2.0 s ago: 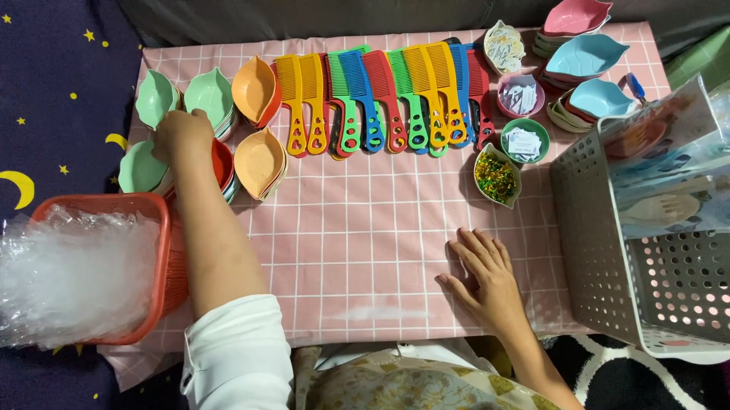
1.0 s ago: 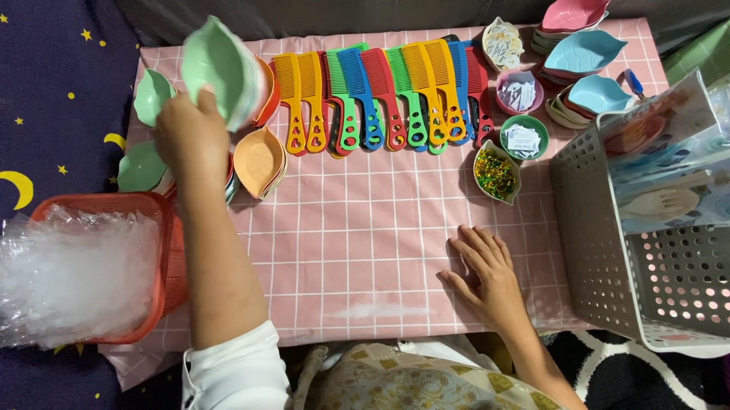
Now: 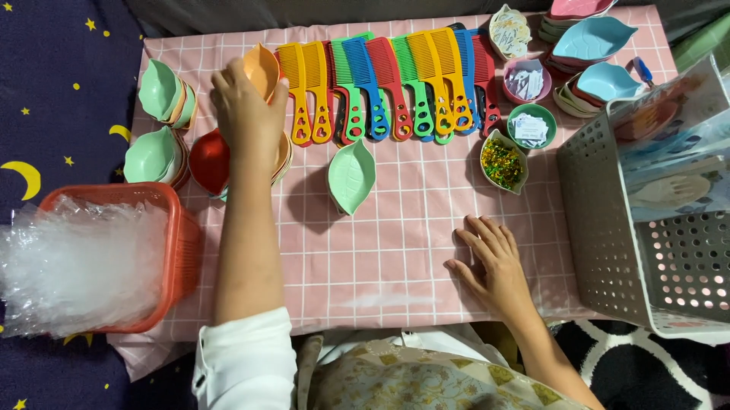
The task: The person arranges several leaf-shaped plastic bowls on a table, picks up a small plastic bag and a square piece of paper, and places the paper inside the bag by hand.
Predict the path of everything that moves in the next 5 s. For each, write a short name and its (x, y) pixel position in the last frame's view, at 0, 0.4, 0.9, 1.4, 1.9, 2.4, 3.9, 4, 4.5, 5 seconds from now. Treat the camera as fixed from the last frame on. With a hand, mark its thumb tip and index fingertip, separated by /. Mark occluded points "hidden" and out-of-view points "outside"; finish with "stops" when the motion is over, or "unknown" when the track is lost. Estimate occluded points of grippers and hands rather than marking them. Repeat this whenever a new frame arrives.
green leaf-shaped bowl: (352, 177) (352, 177) (352, 177) (352, 177) (349, 174) (439, 164) (463, 170) stops
green leaf-shaped bowl: hidden hidden hidden hidden hidden (351, 177) (408, 175) (407, 176) (400, 177) (400, 177)
pink leaf-shaped bowl: hidden hidden hidden hidden hidden hidden (370, 176) (370, 176) (316, 170) (324, 178)
stack of orange and red leaf bowls: (262, 73) (253, 68) (222, 69) (211, 83) stops
left hand: (282, 81)/(242, 67) (272, 100)/(226, 52) (253, 85)/(188, 40) (302, 136)/(306, 122) (319, 158)/(328, 146) (331, 166)/(324, 163) (350, 166)/(348, 171) (350, 165)/(347, 170) (298, 159)/(297, 158) (314, 170)/(301, 157)
right hand: (451, 264)/(457, 230) (454, 262)/(460, 229) (454, 262)/(460, 229) (452, 262)/(449, 232) (366, 170)/(373, 177) (465, 154)/(464, 146) (403, 157)/(415, 162) (400, 158)/(413, 163) (400, 157)/(412, 164) (387, 174)/(400, 181)

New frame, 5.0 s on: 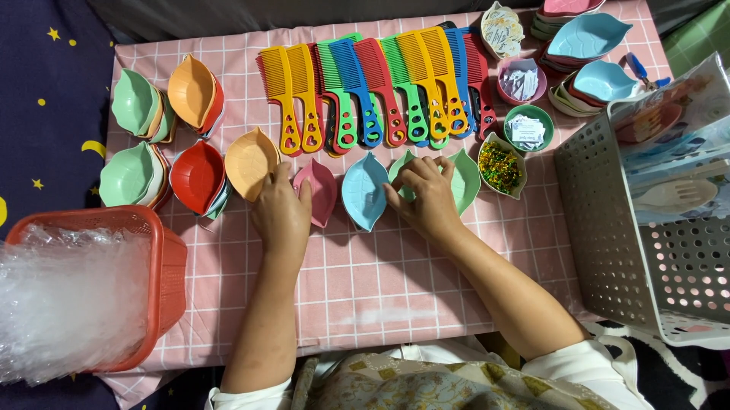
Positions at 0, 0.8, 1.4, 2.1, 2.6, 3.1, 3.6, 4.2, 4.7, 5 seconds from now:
pink leaf-shaped bowl: (317, 191) (301, 188) stops
blue leaf-shaped bowl: (365, 191) (374, 182) (378, 176) (370, 177) (368, 178) (373, 175) (394, 171) (400, 167) (437, 142) (439, 137)
red basket of plastic bags: (89, 289) (89, 289) (89, 289) (89, 289) (75, 287) (133, 266) stops
small clear plastic bag: hidden hidden hidden hidden hidden hidden hidden (208, 360) (380, 228) (385, 234)
left hand: (306, 183)/(292, 169) (352, 183)/(332, 188) (317, 340)/(316, 345) (95, 303)/(72, 307) (149, 310)/(130, 294) (171, 298)/(162, 294) (129, 310)/(131, 310) outside (363, 187)/(361, 179) (374, 184)/(373, 182)
right hand: (384, 185)/(398, 191) (395, 175)/(402, 186) (402, 171)/(409, 182) (394, 170)/(401, 183) (392, 171)/(399, 183) (396, 168)/(406, 186) (406, 164)/(411, 153) (412, 168)/(419, 125) (469, 136)/(474, 107) (468, 130)/(475, 96)

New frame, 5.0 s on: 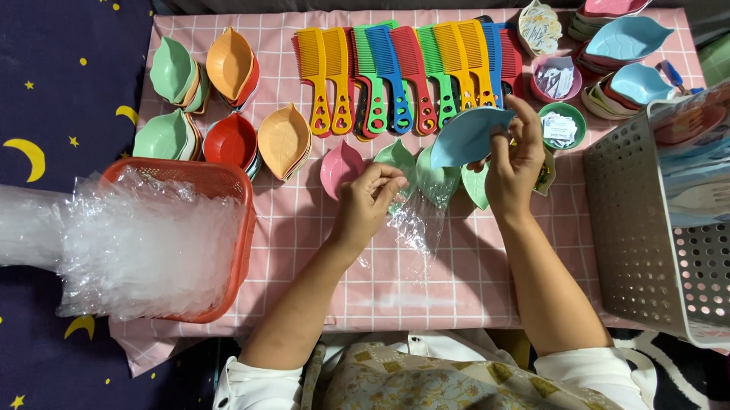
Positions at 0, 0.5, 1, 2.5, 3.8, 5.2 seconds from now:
blue leaf-shaped bowl: (470, 136) (446, 158) (434, 174) (424, 192) (413, 199) (370, 162)
small clear plastic bag: (408, 228) (407, 224) (407, 219) (408, 217) (406, 210) (371, 164)
round green cup of paper labels: (561, 126) (561, 126) (561, 126) (561, 126) (561, 126) (424, 221)
left hand: (402, 177)/(401, 175) (408, 184)/(401, 186) (412, 194)/(400, 162) (414, 209)/(422, 181) (403, 194)/(412, 184) (354, 161)/(362, 146)
right hand: (500, 131)/(512, 97) (482, 132)/(475, 118) (459, 142)/(451, 134) (442, 157)/(438, 147) (469, 136)/(472, 120) (418, 258)/(414, 197)

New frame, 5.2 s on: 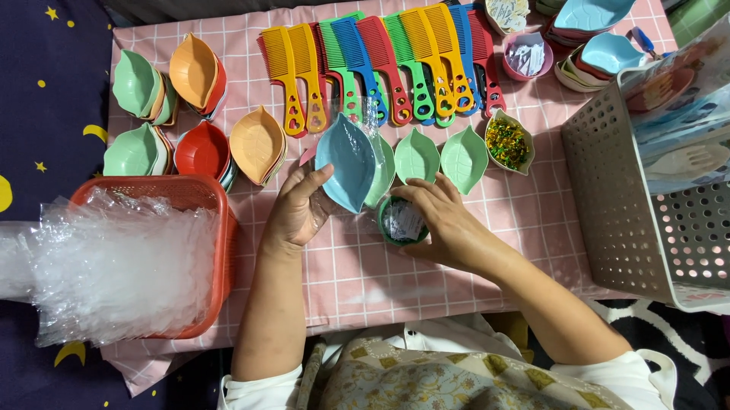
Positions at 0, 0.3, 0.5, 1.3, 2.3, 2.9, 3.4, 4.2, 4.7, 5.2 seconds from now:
blue leaf-shaped bowl: (346, 163) (351, 166) (352, 166) (360, 167) (380, 182) (379, 172) (383, 134) (389, 120) (399, 132) (390, 141)
small clear plastic bag: (347, 165) (350, 167) (350, 168) (354, 174) (374, 186) (376, 174) (378, 117) (389, 105) (394, 121) (388, 128)
small square white paper: hidden hidden hidden (423, 219) (384, 149) (372, 176) (378, 156) (378, 142) (399, 149) (382, 155)
left hand: (328, 164)/(336, 148) (316, 148)/(340, 137) (317, 148)/(337, 135) (321, 150)/(333, 137) (353, 169)/(369, 167) (349, 165)/(366, 131) (343, 94)/(355, 75) (359, 79)/(364, 87) (361, 83)/(359, 86) (357, 91)/(355, 86)
right hand: (405, 256)/(394, 194) (415, 257)/(395, 200) (425, 258)/(399, 198) (430, 225)/(428, 222) (385, 114)/(381, 125) (401, 123)/(397, 120) (411, 74)/(415, 74) (431, 73)/(429, 26) (390, 95)/(407, 86) (371, 92)/(373, 80)

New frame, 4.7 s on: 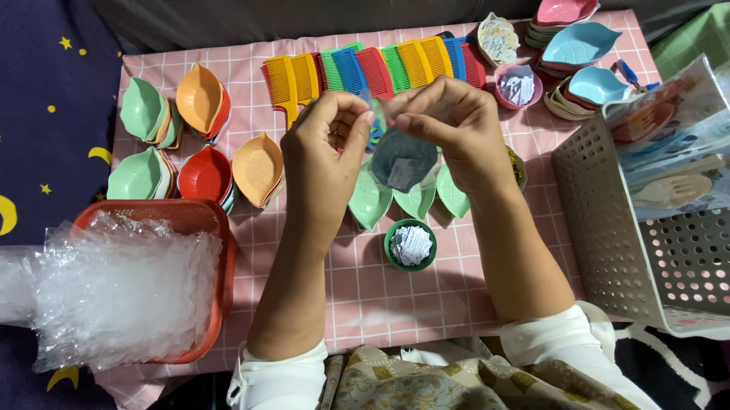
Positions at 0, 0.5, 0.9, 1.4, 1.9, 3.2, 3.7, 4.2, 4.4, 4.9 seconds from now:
small clear plastic bag: (399, 148) (392, 154) (402, 162) (405, 161) (401, 159) (397, 163) (393, 154) (400, 154) (398, 153) (396, 149)
small square white paper: (404, 173) (387, 178) (393, 187) (400, 185) (397, 176) (393, 178) hidden hidden hidden hidden
left hand: (368, 113)/(367, 116) (365, 120)/(362, 116) (378, 126)/(380, 117) (387, 133)/(382, 113) (379, 129)/(378, 131) (375, 133)/(379, 118) (370, 122)/(370, 119) (377, 121)/(385, 116) (374, 123)/(379, 116) (392, 127)/(387, 115)
right hand: (395, 125)/(411, 116) (378, 122)/(379, 110) (391, 114)/(386, 98) (392, 117)/(395, 89) (394, 125)/(407, 71) (386, 119)/(377, 113) (383, 122)/(379, 110) (397, 116)/(382, 111) (398, 111)/(379, 112) (414, 111)/(395, 111)

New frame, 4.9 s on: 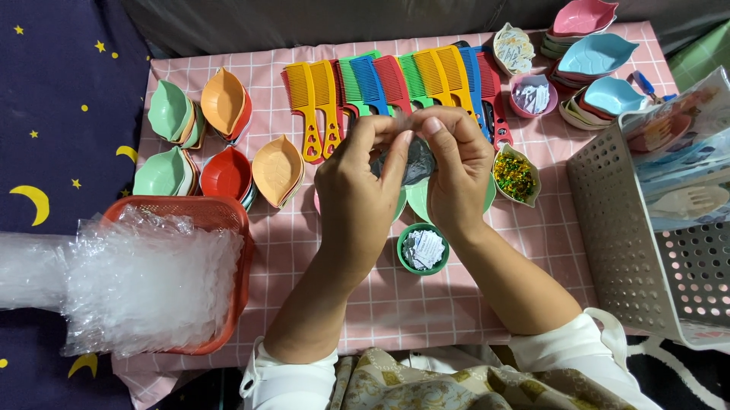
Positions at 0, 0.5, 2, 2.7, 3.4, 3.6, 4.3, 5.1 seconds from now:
blue leaf-shaped bowl: (413, 161) (410, 162) (410, 158) (409, 160) (403, 178) (411, 190) (411, 184) (359, 145)
small clear plastic bag: (412, 156) (410, 157) (410, 155) (409, 157) (404, 173) (411, 186) (411, 181) (358, 147)
small square white paper: hidden hidden hidden hidden (394, 190) (404, 210) (406, 210) (376, 167)
left hand: (409, 135)/(404, 124) (407, 134)/(401, 126) (407, 132)/(405, 129) (398, 124)/(400, 129) (410, 138)/(414, 134) (410, 138)/(428, 128) (410, 125)/(430, 124) (316, 88)/(341, 94)
right hand: (430, 120)/(411, 120) (422, 123)/(404, 121) (423, 127)/(408, 120) (416, 128)/(407, 119) (421, 139)/(419, 135) (430, 135)/(427, 137) (431, 112)/(416, 111) (367, 196)/(364, 124)

